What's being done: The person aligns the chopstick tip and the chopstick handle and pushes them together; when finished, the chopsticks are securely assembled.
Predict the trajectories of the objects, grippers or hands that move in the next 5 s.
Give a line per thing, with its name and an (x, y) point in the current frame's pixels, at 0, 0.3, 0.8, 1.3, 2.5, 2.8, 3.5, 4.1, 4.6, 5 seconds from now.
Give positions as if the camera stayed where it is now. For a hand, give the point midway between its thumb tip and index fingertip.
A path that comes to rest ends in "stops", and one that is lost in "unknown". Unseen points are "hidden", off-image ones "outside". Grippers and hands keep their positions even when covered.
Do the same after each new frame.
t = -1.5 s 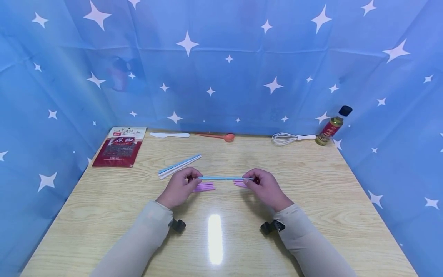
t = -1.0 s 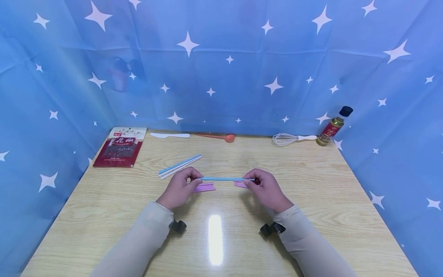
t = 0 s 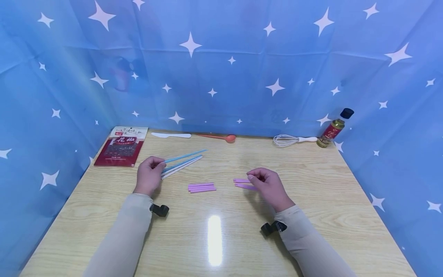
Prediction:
pink chopstick handle: (203, 191) (203, 191) (203, 191) (203, 191) (204, 191) (203, 192) (208, 184) (210, 181) stops
pink chopstick tip: (246, 187) (246, 187) (246, 187) (246, 187) (244, 187) (244, 187) (246, 192) (237, 180) stops
left hand: (169, 162) (164, 163) (165, 168) (176, 168) (201, 194) (200, 196) (203, 187) (205, 184) stops
right hand: (253, 176) (252, 177) (252, 178) (254, 182) (255, 191) (255, 191) (257, 193) (248, 182) stops

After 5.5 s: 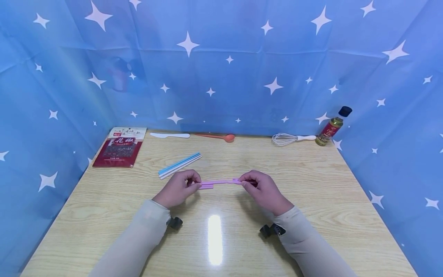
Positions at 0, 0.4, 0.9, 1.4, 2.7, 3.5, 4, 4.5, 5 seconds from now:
pink chopstick handle: (212, 182) (212, 183) (211, 184) (214, 187) (176, 172) stops
pink chopstick tip: (235, 182) (234, 183) (237, 182) (237, 183) (195, 161) stops
pink chopstick tip: (242, 183) (242, 183) (242, 183) (242, 183) (242, 183) (242, 183) (242, 184) (244, 190) (244, 194)
left hand: (206, 185) (207, 185) (208, 185) (209, 186) (171, 178) (191, 180) (199, 188) (198, 190) (196, 193)
right hand: (246, 183) (246, 183) (245, 184) (245, 185) (252, 179) (251, 186) (250, 188) (253, 192) (254, 195)

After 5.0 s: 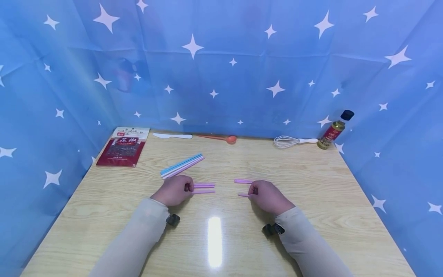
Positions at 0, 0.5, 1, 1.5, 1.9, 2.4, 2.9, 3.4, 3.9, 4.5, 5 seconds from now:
pink chopstick handle: (202, 192) (211, 184) (216, 184) (216, 184) (216, 185) (214, 186) (207, 178) (191, 173) (180, 174) (183, 170) (183, 170)
pink chopstick tip: (246, 195) (240, 184) (237, 184) (237, 185) (240, 186) (239, 187) (233, 178) (211, 168) (198, 163) stops
left hand: (197, 193) (206, 187) (209, 187) (210, 188) (212, 187) (211, 187) (202, 180) (185, 177) (175, 181) (191, 180) (200, 186)
right hand: (255, 197) (249, 186) (245, 185) (245, 185) (245, 187) (245, 189) (251, 179) (252, 178) (252, 178) (253, 185) (253, 185)

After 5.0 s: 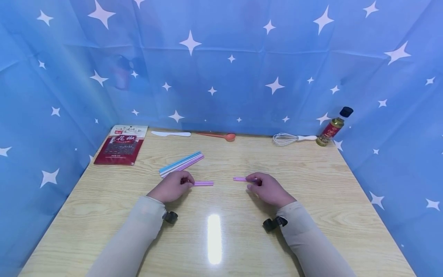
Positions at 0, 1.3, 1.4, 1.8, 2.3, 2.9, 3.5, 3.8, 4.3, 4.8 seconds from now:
pink chopstick handle: (202, 185) (203, 186) (202, 186) (201, 186) (206, 180) (211, 178) stops
pink chopstick tip: (242, 180) (244, 185) (245, 184) (246, 183) (244, 180) (234, 176) stops

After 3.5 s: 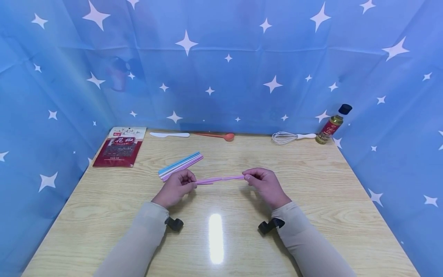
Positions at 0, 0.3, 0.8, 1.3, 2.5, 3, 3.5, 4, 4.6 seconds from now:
pink chopstick handle: (209, 180) (209, 182) (210, 183) (208, 180) (208, 179) (207, 178) (207, 178) (199, 175) (185, 175)
pink chopstick tip: (233, 178) (234, 178) (234, 179) (233, 178) (233, 179) (232, 179) (232, 178) (222, 173) (206, 168)
left hand: (201, 184) (202, 185) (202, 186) (202, 182) (201, 179) (201, 179) (201, 178) (194, 176) (178, 178)

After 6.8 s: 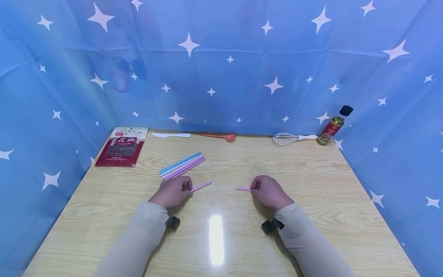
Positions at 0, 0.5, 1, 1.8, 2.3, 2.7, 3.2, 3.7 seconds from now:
pink chopstick handle: (200, 187) (205, 183) (209, 182) (211, 182) (211, 182) (211, 182) (210, 183) (201, 180)
pink chopstick tip: (246, 189) (236, 182) (234, 181) (235, 181) (236, 181) (235, 183) (234, 183) (226, 178)
left hand: (197, 193) (200, 186) (204, 185) (205, 183) (207, 183) (206, 182) (205, 184) (196, 182)
right hand: (257, 191) (248, 185) (246, 183) (246, 182) (247, 182) (245, 185) (244, 185) (245, 181)

